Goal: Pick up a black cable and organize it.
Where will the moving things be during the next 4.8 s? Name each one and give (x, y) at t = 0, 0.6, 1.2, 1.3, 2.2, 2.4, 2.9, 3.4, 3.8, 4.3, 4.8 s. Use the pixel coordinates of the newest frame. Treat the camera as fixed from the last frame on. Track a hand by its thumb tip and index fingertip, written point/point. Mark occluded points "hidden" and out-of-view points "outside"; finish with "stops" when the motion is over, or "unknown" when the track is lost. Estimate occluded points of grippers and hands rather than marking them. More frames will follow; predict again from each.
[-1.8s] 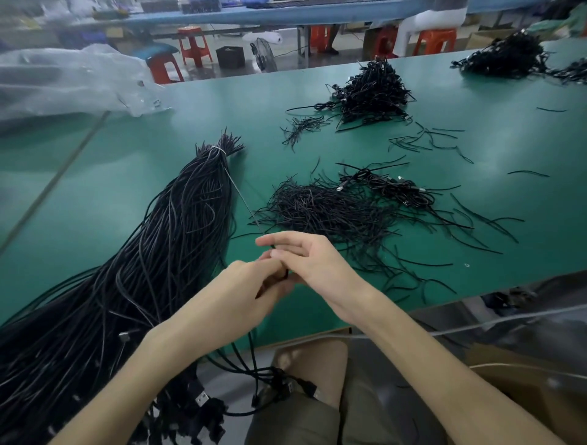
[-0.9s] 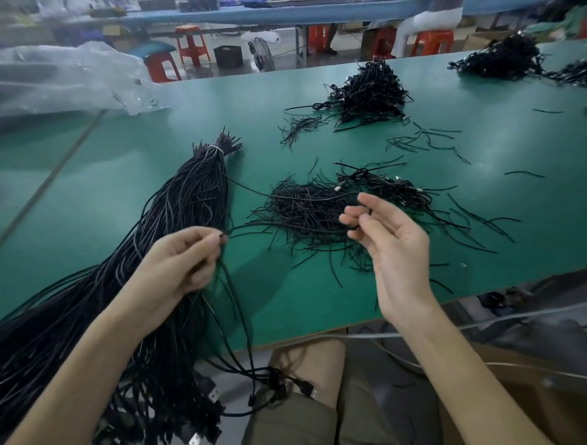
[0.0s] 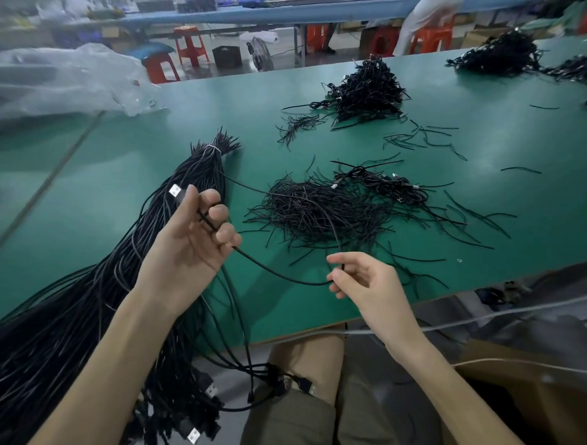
black USB cable: (298, 282) (293, 276) (254, 247) (263, 262) (271, 263) (264, 257) (255, 250) (271, 261) (273, 247) (281, 266) (283, 282)
left hand: (196, 190)/(215, 199) (278, 312)/(271, 354) (243, 211)/(290, 209) (232, 201)/(251, 242) (286, 262)/(285, 302) (279, 270)/(279, 277) (243, 217)/(271, 233) (267, 232)/(279, 263) (276, 255)/(281, 279) (276, 275)/(281, 285) (280, 279)/(275, 277)
right hand: (336, 272)/(329, 260) (278, 279)/(302, 294) (263, 259)/(274, 296) (270, 261)/(288, 293) (273, 254)/(307, 267) (280, 221)/(297, 257) (276, 252)/(277, 274) (271, 276)/(264, 250) (273, 279)/(271, 246) (259, 298)/(274, 278) (296, 289)/(285, 289)

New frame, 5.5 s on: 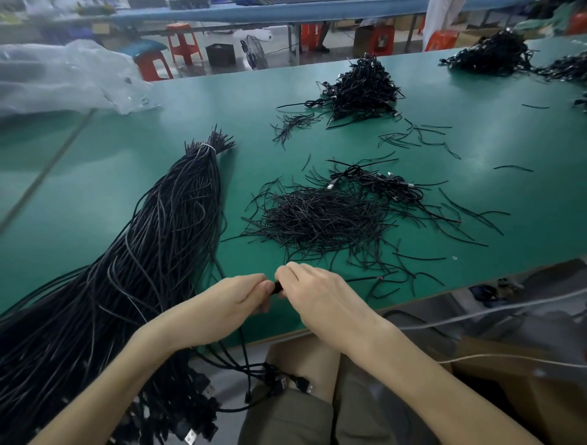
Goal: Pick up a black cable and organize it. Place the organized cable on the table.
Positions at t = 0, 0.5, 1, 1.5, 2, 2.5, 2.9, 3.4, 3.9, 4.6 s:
black USB cable: (277, 286) (233, 237) (249, 238) (251, 236) (252, 242) (272, 248) (277, 255) (271, 260) (264, 260) (273, 258)
black twist tie: hidden hidden hidden hidden (273, 252) (272, 265) (272, 270) (264, 274) (266, 274) (277, 266)
left hand: (273, 282)/(263, 310) (228, 244)/(233, 263) (243, 244)/(251, 265) (245, 242)/(253, 262) (245, 246)/(253, 266) (265, 243)/(264, 273) (269, 248)/(258, 283) (264, 249)/(249, 285) (254, 249)/(251, 287) (267, 246)/(272, 293)
right hand: (299, 293)/(284, 291) (310, 241)/(315, 225) (284, 250)/(292, 248) (297, 252)/(303, 254) (277, 262)/(286, 264) (273, 266)/(279, 269) (269, 280)/(275, 234) (265, 280)/(266, 267) (267, 273)/(274, 274) (284, 264)/(292, 272)

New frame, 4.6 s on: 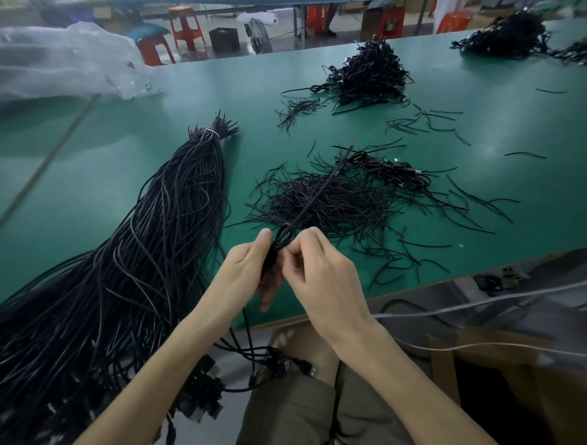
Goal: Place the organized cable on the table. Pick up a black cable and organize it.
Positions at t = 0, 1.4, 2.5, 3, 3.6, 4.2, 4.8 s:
black USB cable: (279, 243) (287, 219) (330, 160) (338, 156) stops
black USB cable: hidden hidden hidden hidden (305, 245) (309, 199) (280, 266)
black twist tie: (283, 250) (293, 224) hidden hidden hidden hidden hidden
left hand: (273, 231)/(277, 277) (266, 241)/(290, 204) (242, 246)/(214, 266) (243, 273)/(212, 288) (291, 264)/(287, 285) (225, 196)/(248, 189) (200, 190)/(206, 195)
right hand: (289, 249)/(298, 257) (307, 217)/(311, 229) (344, 164)/(342, 171) (310, 215)/(308, 206) (319, 208)/(308, 217) (339, 240)/(328, 247) (324, 269)/(317, 272)

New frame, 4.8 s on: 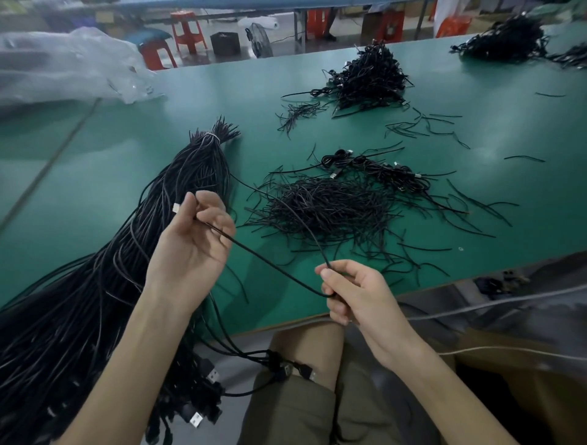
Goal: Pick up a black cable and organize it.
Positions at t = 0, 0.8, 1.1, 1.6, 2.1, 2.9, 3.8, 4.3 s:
black USB cable: (280, 270) (270, 243) (290, 279) (242, 240) (262, 247) (254, 230) (277, 260) (280, 266)
left hand: (201, 194)/(207, 199) (252, 209)/(307, 203) (307, 317)/(279, 345) (224, 202)/(276, 215) (279, 250)/(286, 230) (261, 210)/(274, 246) (288, 271)/(312, 276) (287, 272)/(295, 277)
right hand: (323, 272)/(317, 275) (289, 269)/(290, 265) (304, 255)/(311, 253) (297, 250)/(292, 265) (311, 224)/(310, 254) (275, 265)/(303, 235) (272, 289)/(271, 248) (276, 289)/(277, 267)

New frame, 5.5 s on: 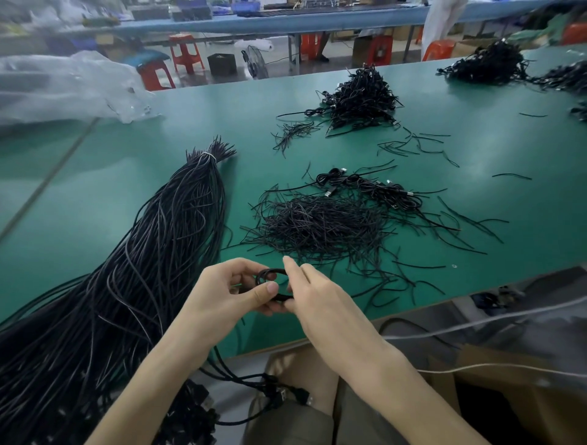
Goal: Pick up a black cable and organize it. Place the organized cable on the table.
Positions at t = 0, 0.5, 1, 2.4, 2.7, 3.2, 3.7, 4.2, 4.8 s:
black USB cable: (274, 283) (279, 294) (252, 250) (259, 244) (282, 248) (285, 252) (294, 269) (284, 264) (288, 267)
black twist tie: hidden hidden hidden (298, 249) (281, 267) (285, 272) (288, 281) (292, 271) (292, 272)
left hand: (277, 287)/(271, 276) (281, 296)/(281, 314) (244, 257)/(243, 279) (251, 253)/(257, 268) (272, 250)/(273, 274) (274, 253)/(274, 280) (285, 264)/(274, 294) (277, 260)/(278, 288) (283, 259)/(290, 287)
right hand: (289, 301)/(282, 252) (295, 298)/(284, 300) (302, 241)/(312, 215) (301, 244)/(302, 249) (284, 273)/(286, 280) (287, 281)/(292, 281) (281, 291)/(276, 260) (293, 271)/(294, 270) (301, 266)/(307, 277)

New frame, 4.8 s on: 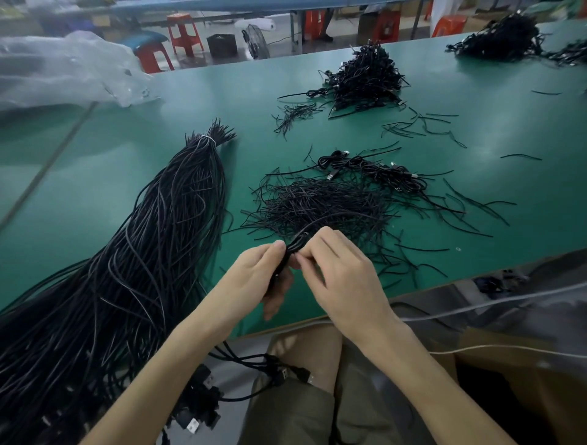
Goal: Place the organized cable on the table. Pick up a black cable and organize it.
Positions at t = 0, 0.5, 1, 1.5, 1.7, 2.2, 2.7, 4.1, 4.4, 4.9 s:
black USB cable: (290, 250) (283, 227) (287, 239) (364, 168) stops
black USB cable: hidden hidden hidden hidden hidden hidden (258, 269) (274, 262) (299, 266) (274, 233)
black twist tie: (294, 256) (290, 243) (296, 238) hidden hidden hidden hidden hidden hidden hidden
left hand: (285, 242)/(293, 271) (283, 239)/(269, 243) (289, 232)/(278, 257) (228, 257)/(193, 256) (202, 252)/(182, 253) (225, 256)/(207, 269) (255, 258)/(263, 258) (177, 185)/(171, 197) (262, 303)/(263, 329) (284, 244)/(300, 226)
right hand: (304, 250)/(309, 261) (298, 237)/(300, 252) (303, 231)/(310, 243) (352, 188)/(352, 182) (333, 227)/(325, 218) (296, 260)/(289, 247) (274, 262)/(282, 270) (329, 267)/(331, 284) (339, 242)/(339, 267) (293, 230)/(287, 259)

